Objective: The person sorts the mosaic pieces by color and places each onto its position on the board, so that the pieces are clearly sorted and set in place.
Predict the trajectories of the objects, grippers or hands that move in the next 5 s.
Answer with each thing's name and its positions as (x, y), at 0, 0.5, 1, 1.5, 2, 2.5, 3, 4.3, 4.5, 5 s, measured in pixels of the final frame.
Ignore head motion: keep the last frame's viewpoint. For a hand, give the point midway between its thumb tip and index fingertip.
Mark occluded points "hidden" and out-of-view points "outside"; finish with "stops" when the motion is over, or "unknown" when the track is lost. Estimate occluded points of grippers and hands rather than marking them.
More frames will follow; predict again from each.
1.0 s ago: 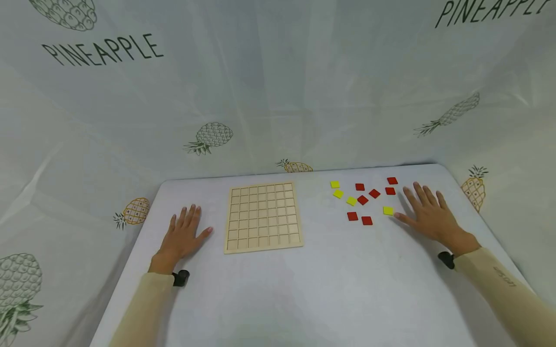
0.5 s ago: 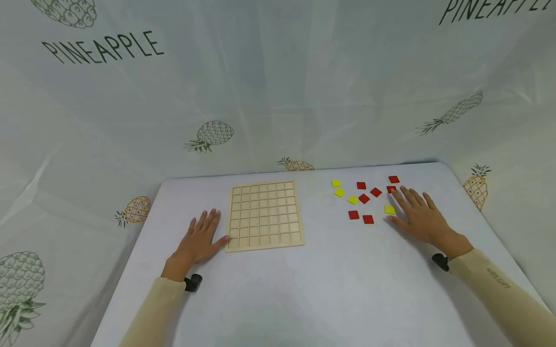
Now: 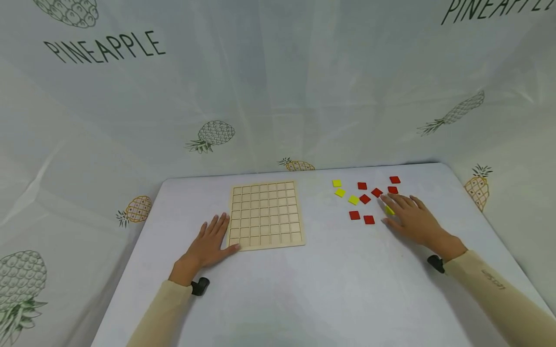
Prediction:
yellow square mosaic tile: (389, 211) hidden hidden hidden hidden hidden hidden (264, 217) (256, 218) (242, 218)
right hand: (389, 213) (387, 216) (387, 219) (388, 215) (395, 218) (381, 210) (336, 206) (264, 220) (257, 221) (241, 221)

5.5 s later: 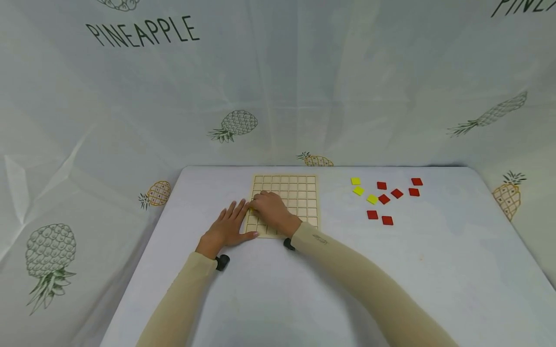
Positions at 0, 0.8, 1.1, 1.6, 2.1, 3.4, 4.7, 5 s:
yellow square mosaic tile: (373, 200) (373, 200) (373, 200) (373, 200) (373, 200) (370, 200) hidden (314, 204)
right hand: (249, 210) (253, 213) (259, 218) (286, 210) (330, 204) (375, 205) (334, 202) (316, 206)

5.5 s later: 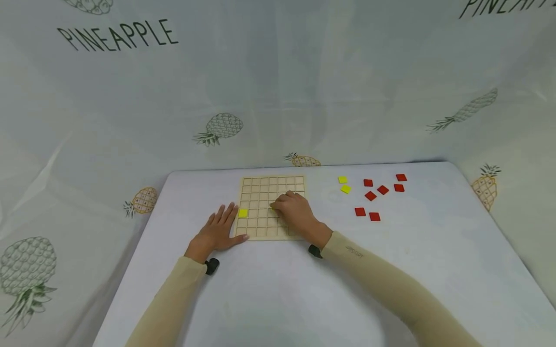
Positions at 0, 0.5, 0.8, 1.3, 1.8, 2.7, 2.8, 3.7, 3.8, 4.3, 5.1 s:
yellow square mosaic tile: (274, 207) (256, 211) stops
yellow square mosaic tile: (346, 189) (346, 189) (346, 189) (346, 189) (346, 189) hidden hidden hidden (341, 192) (338, 198) (292, 205)
right hand: (274, 210) (255, 213) (250, 213) (251, 215) (260, 220) (327, 196) (334, 195) (346, 197) (346, 198) (343, 200) (292, 207)

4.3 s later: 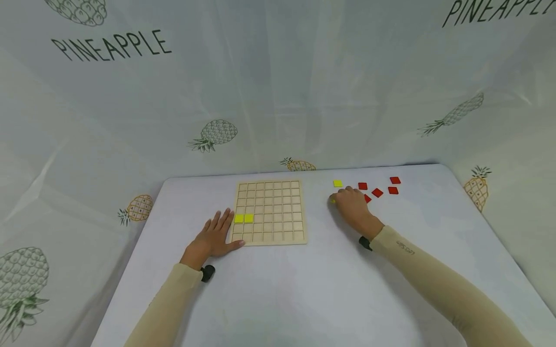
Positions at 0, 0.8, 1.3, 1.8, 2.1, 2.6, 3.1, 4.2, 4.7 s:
yellow square mosaic tile: (333, 201) (287, 208) (264, 215) (257, 217) stops
right hand: (338, 203) (287, 211) (262, 218) (257, 220) (257, 221) (259, 222) (262, 225) (332, 191) (337, 188)

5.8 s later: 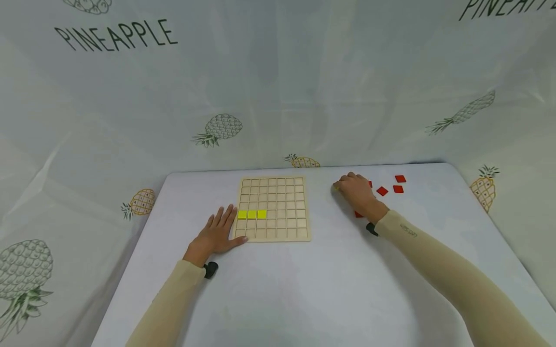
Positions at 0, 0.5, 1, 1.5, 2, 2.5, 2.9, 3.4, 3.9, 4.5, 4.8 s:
yellow square mosaic tile: (336, 187) (312, 198) (288, 208) (274, 213) stops
right hand: (341, 190) (313, 200) (289, 212) (275, 215) (271, 214) (270, 216) (270, 216) (274, 221) (290, 220) (330, 217) (348, 215)

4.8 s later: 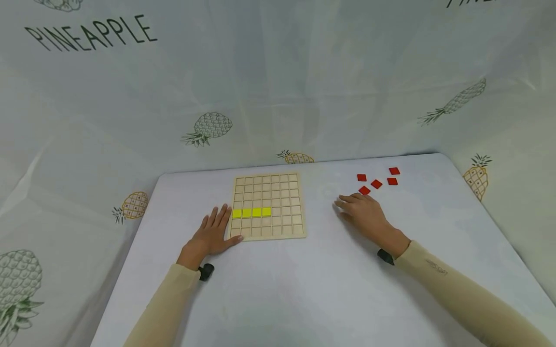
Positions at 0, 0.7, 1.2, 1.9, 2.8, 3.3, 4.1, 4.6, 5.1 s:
red square mosaic tile: hidden (351, 211) (350, 211) (322, 206) (276, 215) (248, 222) (235, 223) stops
right hand: (342, 210) (356, 213) (356, 214) (325, 208) (277, 217) (246, 223) (235, 226) (235, 229) (242, 236)

